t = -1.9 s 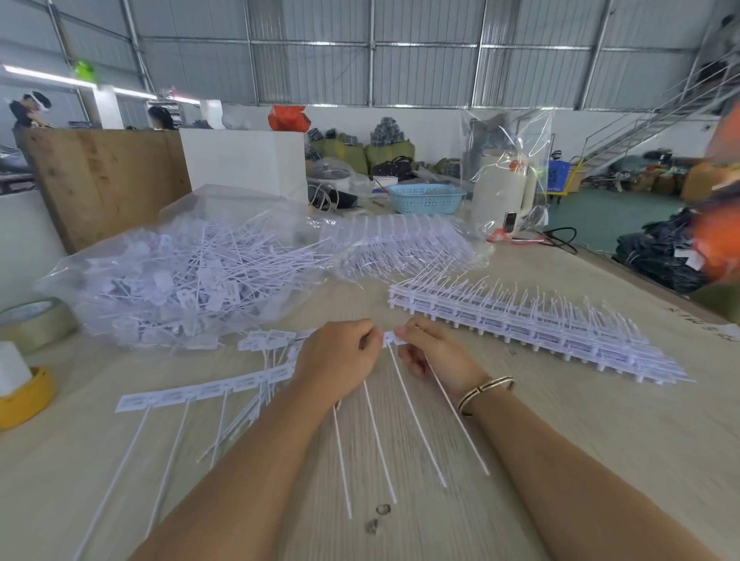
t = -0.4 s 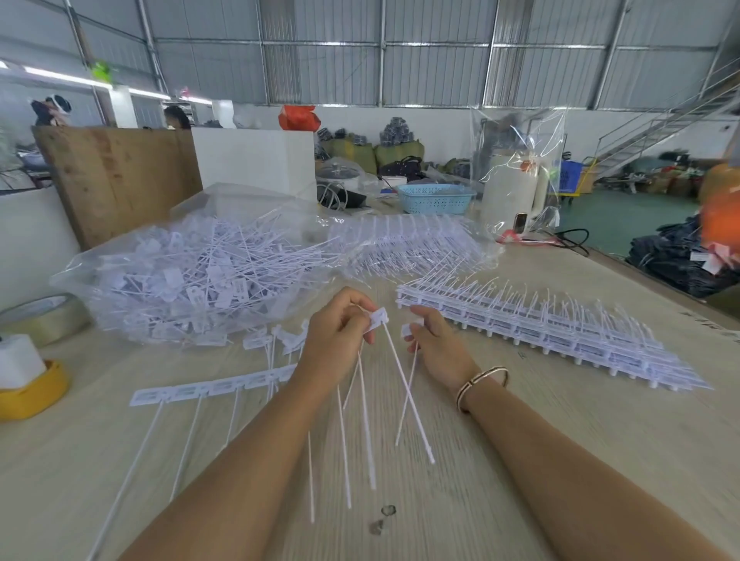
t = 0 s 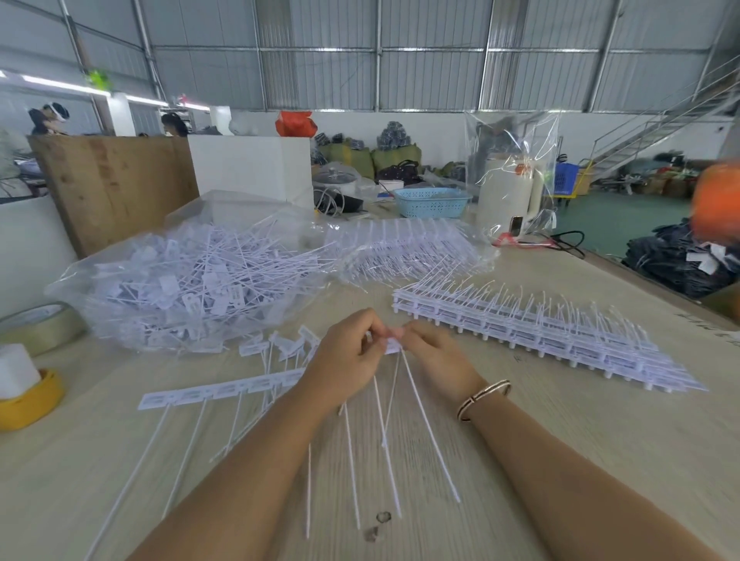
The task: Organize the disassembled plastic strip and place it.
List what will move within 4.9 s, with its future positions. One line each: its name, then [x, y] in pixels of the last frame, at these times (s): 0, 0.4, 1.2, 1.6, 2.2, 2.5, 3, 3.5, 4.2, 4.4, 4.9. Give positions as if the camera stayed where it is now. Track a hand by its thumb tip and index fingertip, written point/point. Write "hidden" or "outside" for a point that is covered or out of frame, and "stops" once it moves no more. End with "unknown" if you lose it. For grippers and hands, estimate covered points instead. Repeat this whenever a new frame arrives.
white plastic strip of tag ties: [301, 391] [314, 387] [300, 381] [301, 383] [287, 373] [271, 363] [306, 374] [341, 382] [349, 376] [350, 375] [334, 374]
left hand: [383, 337]/[389, 341] [379, 334]/[361, 357] [361, 307]/[362, 333] [363, 336]/[374, 347] [338, 306]/[359, 316] [328, 290]/[340, 297] [372, 317]/[393, 317] [378, 335]/[366, 359] [385, 318]/[386, 346] [384, 316]/[388, 345] [368, 302]/[382, 328]
right hand: [394, 325]/[388, 347] [399, 326]/[398, 350] [424, 306]/[417, 326] [399, 317]/[397, 307] [398, 379]/[387, 354] [355, 337]/[365, 323] [394, 360]/[366, 365] [410, 338]/[414, 351] [398, 332]/[396, 345] [401, 330]/[393, 341] [420, 309]/[411, 315]

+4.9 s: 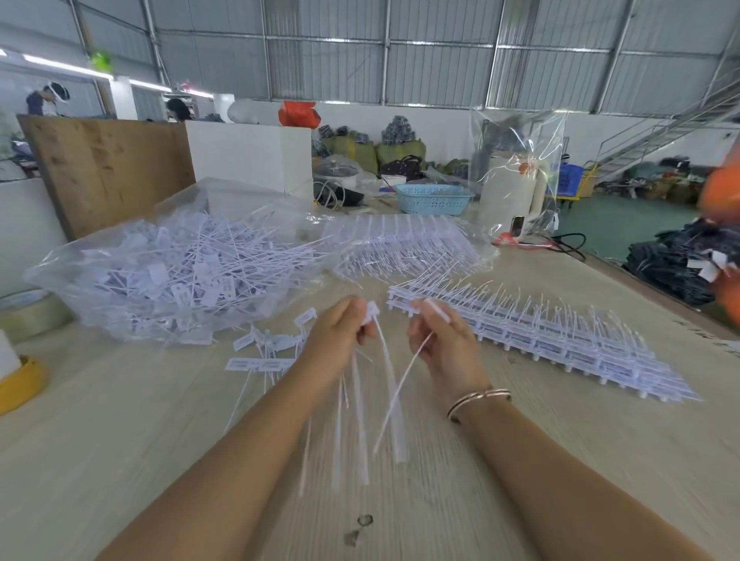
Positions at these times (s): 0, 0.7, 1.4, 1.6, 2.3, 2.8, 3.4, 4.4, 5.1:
white plastic strip of tag ties: [324, 370] [326, 380] [352, 371] [333, 365] [333, 372] [352, 373] [356, 366] [344, 366] [363, 367]
left hand: [362, 298]/[374, 325] [370, 315]/[371, 324] [371, 313]/[366, 344] [357, 297]/[359, 333] [350, 330]/[355, 347] [362, 319]/[367, 329] [374, 323]/[368, 334] [352, 322]/[369, 323] [369, 315]/[361, 332]
right hand: [414, 307]/[405, 313] [379, 332]/[375, 349] [382, 325]/[377, 337] [398, 312]/[388, 325] [406, 318]/[412, 300] [390, 327]/[392, 344] [376, 332]/[376, 347] [422, 304]/[420, 289] [383, 327]/[378, 346]

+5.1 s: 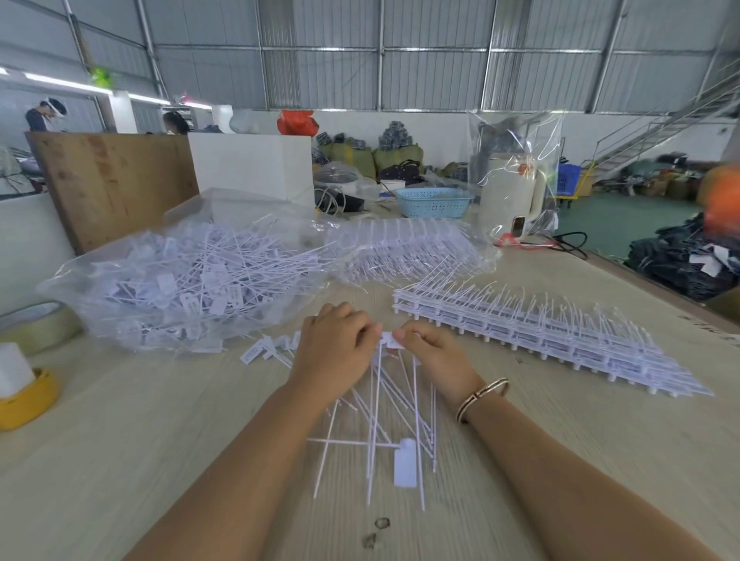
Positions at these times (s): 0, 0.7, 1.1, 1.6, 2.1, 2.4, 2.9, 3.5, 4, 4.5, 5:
white plastic strip of tag ties: [372, 370] [359, 343] [351, 345] [387, 355] [390, 355] [397, 350] [405, 342] [362, 334] [403, 334] [406, 337] [412, 334]
left hand: [376, 318]/[369, 336] [360, 298]/[370, 318] [336, 310]/[345, 317] [374, 321]/[380, 323] [385, 315]/[379, 341] [387, 308]/[392, 332] [400, 304]/[416, 324] [344, 313]/[357, 303] [378, 311]/[379, 308] [394, 312]/[393, 332] [397, 310]/[407, 321]
right hand: [390, 330]/[386, 349] [422, 307]/[418, 325] [417, 317]/[410, 310] [406, 317]/[400, 334] [394, 325]/[392, 332] [403, 318]/[399, 323] [412, 310]/[406, 318] [413, 316]/[429, 292] [406, 313]/[402, 333] [403, 320]/[403, 326] [411, 314]/[411, 319]

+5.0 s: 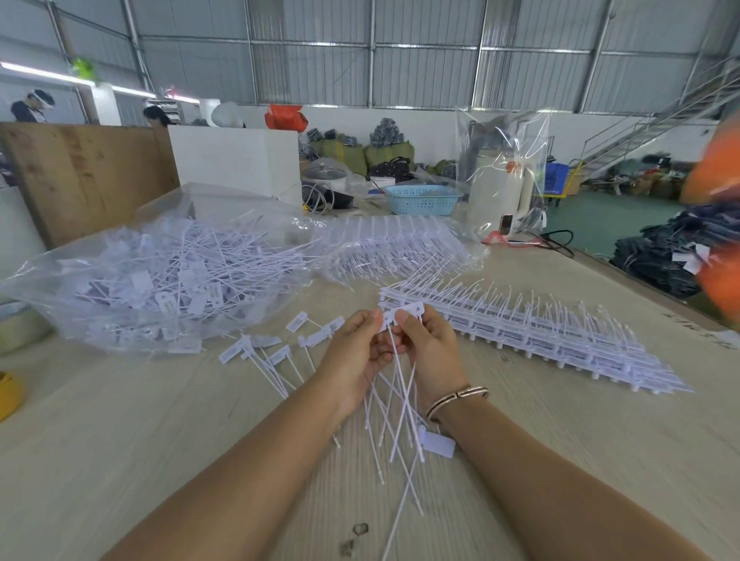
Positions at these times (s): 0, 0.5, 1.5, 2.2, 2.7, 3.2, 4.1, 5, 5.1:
white plastic strip of tag ties: [395, 333] [374, 330] hidden hidden hidden hidden hidden hidden hidden
bunch of white plastic tag ties: [364, 387] [364, 387] [357, 388] [347, 375] [351, 375] [320, 377] [295, 378] [309, 370] [318, 370]
left hand: [381, 309]/[391, 320] [374, 293]/[374, 311] [347, 328]/[352, 322] [299, 353]/[286, 340] [326, 356]/[320, 362] [374, 347]/[314, 339] [348, 369]/[299, 342] [365, 360]/[327, 332] [364, 377]/[326, 333]
right hand: [395, 313]/[394, 319] [374, 319]/[388, 334] [401, 410]/[413, 400] [373, 314]/[375, 314] [392, 347]/[411, 355] [375, 339]/[374, 348] [332, 304]/[329, 322] [341, 318]/[334, 326] [354, 315]/[356, 315]

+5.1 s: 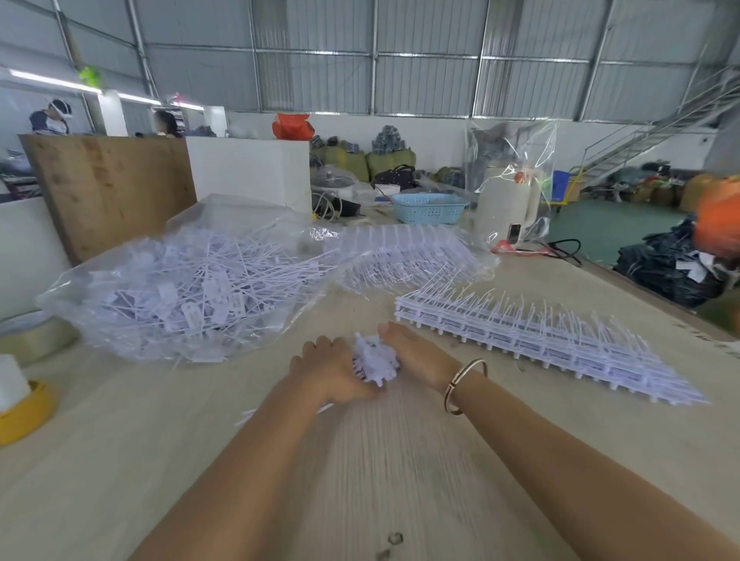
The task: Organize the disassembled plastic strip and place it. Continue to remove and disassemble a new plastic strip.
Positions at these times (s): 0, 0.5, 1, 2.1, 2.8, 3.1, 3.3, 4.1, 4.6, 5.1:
bunch of white plastic tag ties: [341, 379] [282, 383] [235, 390] [224, 390] stops
white plastic strip of tag ties: hidden [542, 337] [542, 337] [535, 337] [541, 333] [519, 332] [505, 336] [306, 423] [323, 439] [312, 442]
left hand: [385, 387]/[346, 342] [306, 380]/[288, 368] [331, 377]/[328, 351] [447, 368]/[452, 371] [443, 350]/[445, 317] [433, 333]/[444, 328] [417, 327]/[423, 326] [374, 315]/[374, 346] [419, 373]/[392, 417] [403, 359]/[399, 382]
right hand: [376, 325]/[375, 325] [381, 360]/[393, 325] [464, 338]/[454, 333] [465, 327]/[460, 325] [457, 296]/[454, 299] [429, 307]/[429, 308] [418, 315]/[420, 319] [475, 367]/[466, 359] [520, 311]/[503, 309] [426, 343]/[428, 368]

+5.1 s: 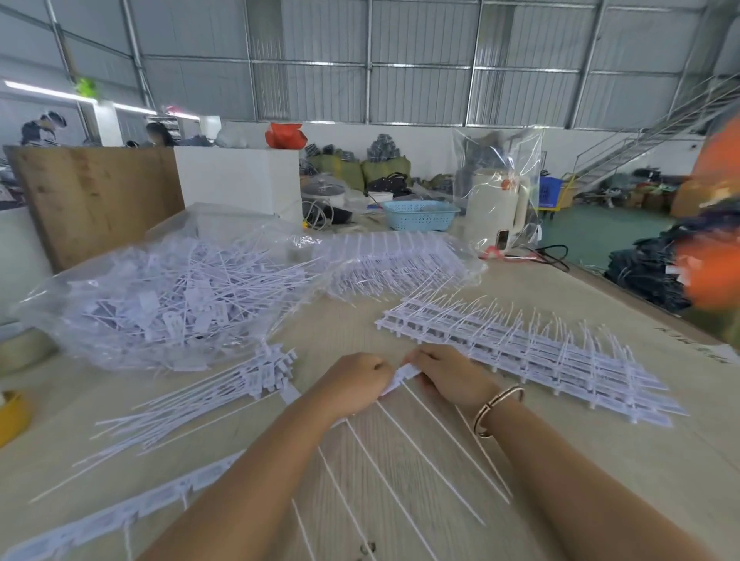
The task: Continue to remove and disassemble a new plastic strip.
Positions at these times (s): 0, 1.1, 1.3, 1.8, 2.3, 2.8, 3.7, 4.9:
white plastic strip of tag ties: [289, 451] [275, 455] [272, 456] [284, 459] [276, 457] [288, 453] [301, 435] [297, 443]
left hand: [385, 366]/[381, 389] [386, 372]/[392, 380] [375, 367]/[384, 356] [383, 370]/[378, 399] [366, 354]/[365, 385] [379, 377]/[379, 389] [384, 372]/[380, 384] [372, 376]/[380, 375]
right hand: [408, 349]/[408, 375] [419, 336]/[399, 346] [381, 365]/[385, 376] [378, 367]/[385, 383] [426, 325]/[419, 344] [385, 346]/[378, 362] [378, 369]/[384, 381] [389, 352]/[375, 364]

